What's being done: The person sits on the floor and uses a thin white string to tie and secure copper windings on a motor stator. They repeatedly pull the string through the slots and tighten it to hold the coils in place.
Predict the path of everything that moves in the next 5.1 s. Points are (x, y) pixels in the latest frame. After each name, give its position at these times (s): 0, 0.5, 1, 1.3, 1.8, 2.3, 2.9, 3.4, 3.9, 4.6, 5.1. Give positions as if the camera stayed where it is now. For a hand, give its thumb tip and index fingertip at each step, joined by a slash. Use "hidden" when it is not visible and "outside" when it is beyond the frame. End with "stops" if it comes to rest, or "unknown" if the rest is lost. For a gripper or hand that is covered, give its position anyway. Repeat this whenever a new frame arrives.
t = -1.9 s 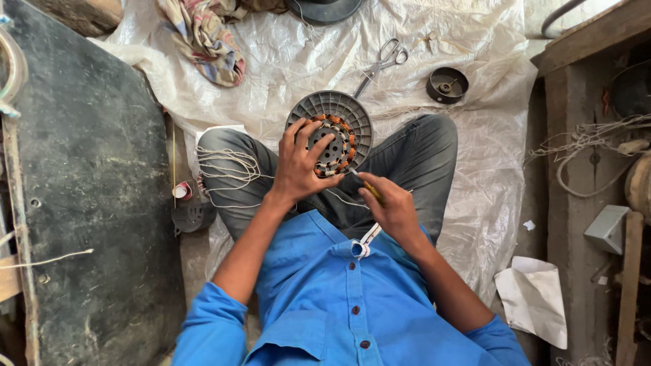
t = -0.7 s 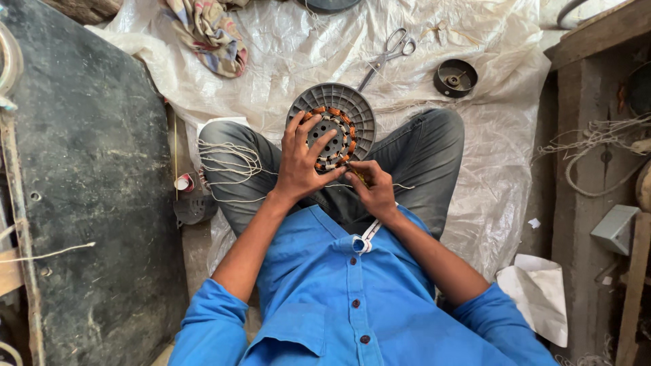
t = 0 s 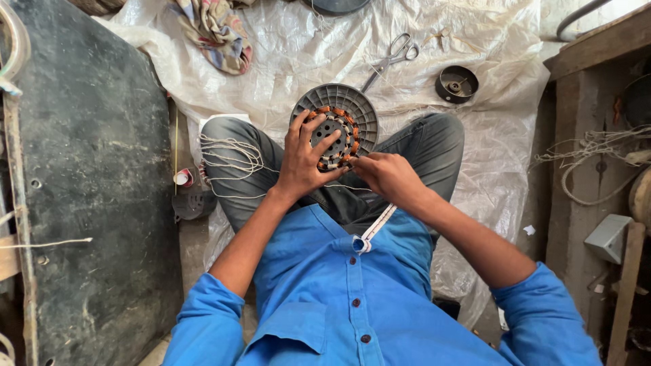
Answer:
yellow-handled screwdriver: (355, 163) (356, 178) (362, 180) (490, 160) (476, 176) (461, 192) stops
left hand: (346, 171)/(340, 134) (346, 172)/(337, 133) (344, 171)/(339, 133) (348, 168)/(344, 152) (350, 169)/(349, 161) (345, 181)/(345, 173) (375, 207)/(378, 197) (348, 207)/(350, 199) (340, 211)/(341, 202) (340, 209)/(334, 191) (348, 205)/(344, 192)
right hand: (356, 173)/(353, 163) (348, 179)/(355, 168) (356, 182)/(363, 171) (474, 154)/(487, 146) (462, 171)/(465, 166) (389, 194)/(388, 187) (402, 188)/(402, 179) (368, 209)/(365, 199) (381, 199)/(382, 194) (367, 190)/(366, 185) (357, 198)/(356, 188)

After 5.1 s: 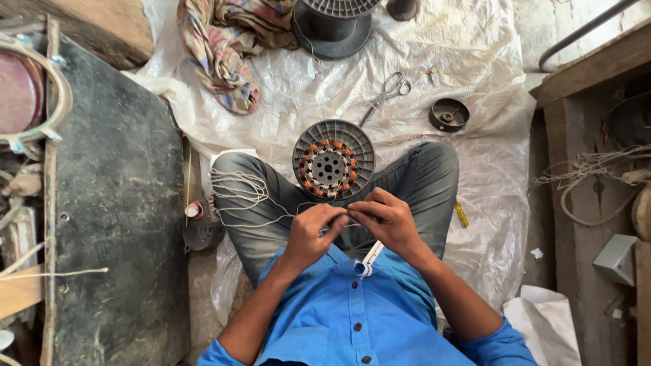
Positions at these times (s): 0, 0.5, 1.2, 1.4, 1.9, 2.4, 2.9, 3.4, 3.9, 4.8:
left hand: (346, 222)/(342, 210) (346, 218)/(345, 211) (338, 212)/(333, 209) (338, 211)/(332, 209) (341, 215)/(337, 211) (334, 196)/(330, 179) (329, 195)/(330, 178) (338, 196)/(342, 189) (340, 199)/(339, 190) (321, 204)/(331, 202)
right hand: (355, 215)/(353, 206) (353, 218)/(350, 208) (350, 215)/(348, 204) (351, 217)/(349, 203) (359, 204)/(357, 199) (353, 171)/(351, 165) (340, 173)/(339, 166) (339, 176)/(339, 170) (341, 180)/(341, 166) (403, 197)/(388, 194)

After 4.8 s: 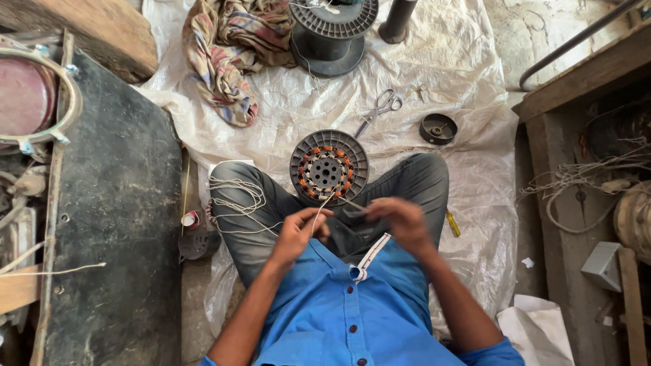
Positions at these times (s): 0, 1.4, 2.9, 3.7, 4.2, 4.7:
thin white string: (244, 201) (278, 224) (365, 194) (386, 192) (396, 202) (396, 199)
left hand: (320, 219)/(330, 217) (322, 217)/(320, 214) (314, 214)/(315, 213) (321, 223)/(324, 214) (333, 207)/(337, 200) (315, 191)/(315, 181)
right hand: (399, 212)/(384, 209) (416, 201)/(407, 198) (456, 202)/(446, 201) (445, 186)/(445, 182) (332, 213)/(333, 204) (343, 212)/(340, 205)

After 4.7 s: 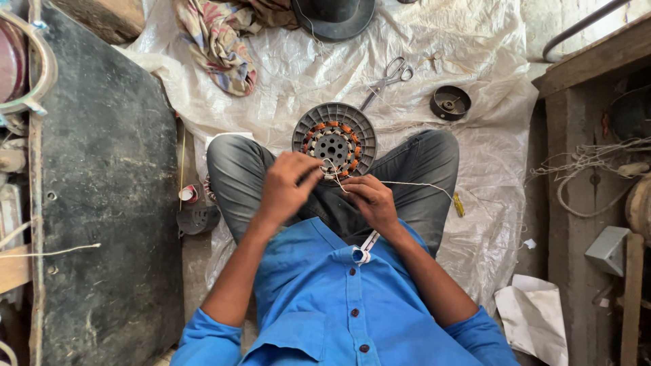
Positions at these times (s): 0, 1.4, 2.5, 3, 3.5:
thin white string: (405, 183) (415, 166) (404, 195) (408, 184) hidden
left hand: (318, 172)/(318, 161) (328, 185)/(329, 175) (320, 184)/(322, 174) stops
right hand: (346, 194)/(344, 187) (469, 168)/(473, 161) (325, 207)/(320, 201) (323, 196)/(322, 190) (316, 156)/(319, 156)

